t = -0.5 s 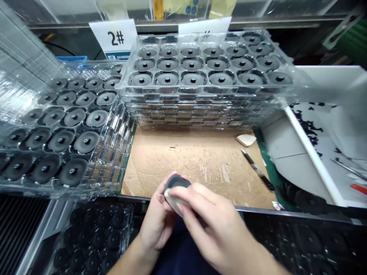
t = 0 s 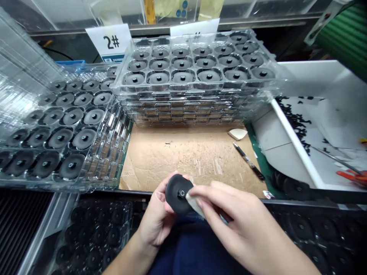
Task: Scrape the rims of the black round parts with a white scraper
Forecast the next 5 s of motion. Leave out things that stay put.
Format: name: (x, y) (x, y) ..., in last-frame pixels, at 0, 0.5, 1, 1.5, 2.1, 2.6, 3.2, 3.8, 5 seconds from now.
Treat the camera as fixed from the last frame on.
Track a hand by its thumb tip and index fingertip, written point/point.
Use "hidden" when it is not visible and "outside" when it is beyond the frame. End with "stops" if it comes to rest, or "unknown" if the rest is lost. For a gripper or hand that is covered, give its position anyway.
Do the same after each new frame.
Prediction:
black round part: (181, 194) (181, 201) (191, 207) (182, 196) (172, 185) (169, 191) (165, 193) (177, 199) (172, 187)
white wedge-shaped scraper: (195, 202) (205, 205) (201, 195) (168, 196) (197, 178) (169, 203) (194, 180) (179, 183) (173, 195)
left hand: (177, 207)/(175, 175) (167, 204)/(179, 179) (182, 212)/(188, 185) unknown
right hand: (201, 198)/(187, 197) (207, 195)/(200, 192) (203, 198)/(185, 198) (194, 192)/(176, 191) (194, 180)/(186, 171) (176, 201)/(160, 199) (196, 178)/(188, 173) (194, 193)/(176, 188) (193, 198)/(179, 194)

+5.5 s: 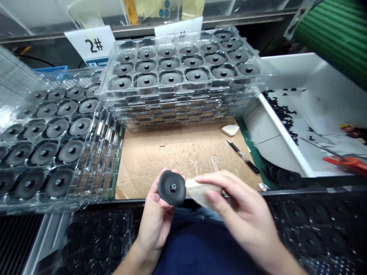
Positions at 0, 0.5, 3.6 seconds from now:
black round part: (172, 188) (182, 196) outside
white wedge-shaped scraper: (201, 192) (169, 205) (200, 169)
left hand: (171, 196)/(166, 172) (181, 202)/(181, 178) outside
right hand: (200, 195)/(189, 186) (186, 220)/(168, 212) (159, 204)/(161, 203)

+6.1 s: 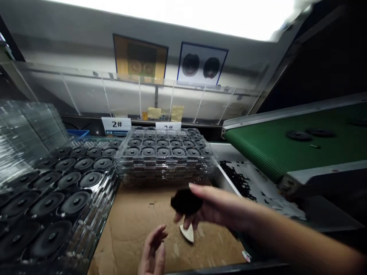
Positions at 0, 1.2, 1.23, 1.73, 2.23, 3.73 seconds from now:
black round part: (186, 202) (164, 235) (162, 235) (165, 244) (158, 237) (174, 263)
white wedge-shaped scraper: (187, 233) (187, 234) (188, 234) (162, 234) (187, 247) hidden
right hand: (189, 181)/(175, 202) (189, 234)/(186, 223) (189, 234)/(186, 222) (179, 230)/(171, 222) (185, 242)/(179, 236) (178, 234)/(165, 236)

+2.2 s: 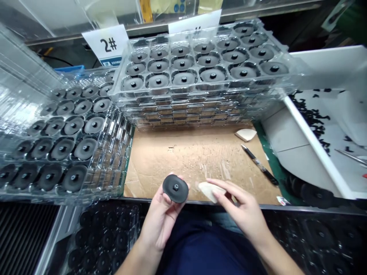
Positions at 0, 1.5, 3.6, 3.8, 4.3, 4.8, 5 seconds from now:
black round part: (175, 188) (197, 236) (187, 206) (180, 204) (186, 212) (186, 220) (174, 194)
white wedge-shaped scraper: (210, 191) hidden (197, 179) (202, 189) (186, 190) (167, 201) (199, 182)
left hand: (170, 192)/(174, 175) (202, 230)/(202, 204) (176, 212)/(188, 186) (164, 211)/(179, 183) (182, 218)/(193, 194) (176, 216)/(187, 182) (164, 205)/(170, 175)
right hand: (209, 192)/(201, 184) (205, 212)/(183, 208) (207, 184)/(190, 182) (206, 185)/(197, 180) (196, 205)/(179, 198) (198, 201)/(179, 195) (201, 184)/(192, 179)

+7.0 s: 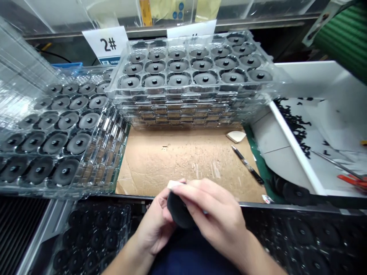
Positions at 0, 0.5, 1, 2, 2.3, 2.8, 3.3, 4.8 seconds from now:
black round part: (181, 209) (180, 196) (172, 192) (174, 201) (172, 205) (175, 208) (181, 227) (171, 195)
white wedge-shaped scraper: (175, 186) (182, 186) (206, 224) (191, 201) (189, 181) (212, 189) (152, 205) (182, 214)
left hand: (168, 211)/(178, 181) (167, 209)/(178, 176) (162, 206)/(170, 173) (163, 212)/(172, 181) (162, 210)/(176, 183) (159, 211)/(179, 185) (182, 204)/(190, 193) (166, 209)/(171, 176)
right hand: (199, 199)/(182, 192) (193, 191)/(179, 185) (202, 209)/(194, 207) (195, 198)/(180, 192) (195, 184)/(182, 178) (210, 188)/(204, 178) (185, 203)/(168, 205) (182, 208)/(166, 210)

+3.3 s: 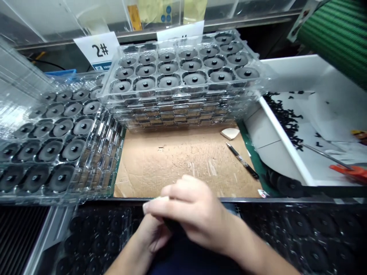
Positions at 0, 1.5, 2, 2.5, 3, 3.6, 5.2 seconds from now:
black round part: (174, 225) (163, 195) (172, 205) (165, 199) (165, 193) (169, 219) (67, 71)
white wedge-shaped scraper: (149, 206) (179, 214) (178, 190) (188, 181) (190, 176) stops
left hand: (174, 203)/(183, 192) (157, 209)/(165, 176) (172, 206)/(180, 190) (155, 202)/(170, 179) (157, 204)/(153, 165) (177, 242)/(153, 172) (69, 73)/(69, 77)
right hand: (175, 202)/(160, 205) (173, 207)/(158, 209) (181, 188)/(164, 189) (191, 175)/(182, 171) (196, 191)/(186, 188) (177, 224)/(171, 216) unknown

